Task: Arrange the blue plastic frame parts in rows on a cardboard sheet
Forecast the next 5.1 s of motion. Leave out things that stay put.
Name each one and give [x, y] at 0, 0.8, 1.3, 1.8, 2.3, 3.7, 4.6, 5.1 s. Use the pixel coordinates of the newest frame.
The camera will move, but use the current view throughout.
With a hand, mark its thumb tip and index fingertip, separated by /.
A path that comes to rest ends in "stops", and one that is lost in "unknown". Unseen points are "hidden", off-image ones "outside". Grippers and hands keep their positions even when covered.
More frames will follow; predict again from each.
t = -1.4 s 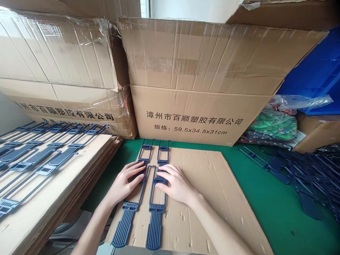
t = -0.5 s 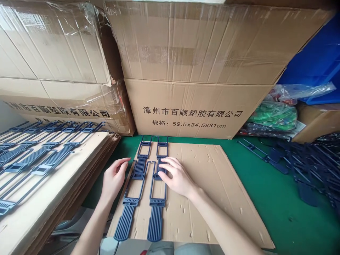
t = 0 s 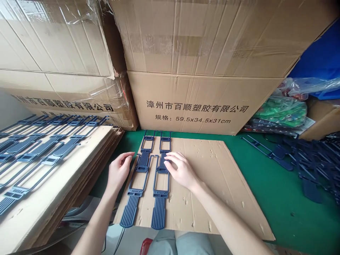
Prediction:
blue plastic frame with ribbed paddle: [271, 156] [271, 156] [271, 156] [271, 156] [271, 156] [271, 156] [257, 151] [251, 152]
right hand: [166, 162]/[164, 160] [167, 160]/[164, 160] [170, 159]/[166, 158] [164, 166]/[162, 161] [164, 167]/[160, 161] [172, 157]/[167, 154] [247, 150]/[247, 146] [240, 149]/[242, 146]

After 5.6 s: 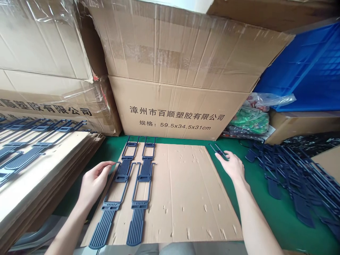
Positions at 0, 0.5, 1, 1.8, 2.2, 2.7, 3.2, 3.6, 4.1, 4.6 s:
blue plastic frame with ribbed paddle: [226, 157] [210, 152] [171, 167] [165, 162] [165, 159] stops
right hand: [217, 153]/[223, 152] [204, 152]/[207, 148] [173, 153]/[175, 158] [163, 166]/[164, 164] [166, 164]/[163, 159] [166, 163]/[163, 158] [166, 163]/[163, 158] [166, 163]/[163, 158] [167, 161]/[164, 157] [218, 150]/[215, 148]

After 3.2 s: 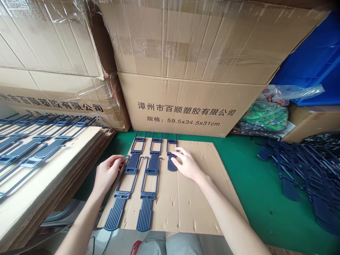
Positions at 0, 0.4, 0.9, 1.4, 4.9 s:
right hand: [173, 158]/[170, 153] [173, 158]/[170, 153] [174, 156]/[171, 152] [227, 147]/[224, 144] [272, 190]/[278, 182]

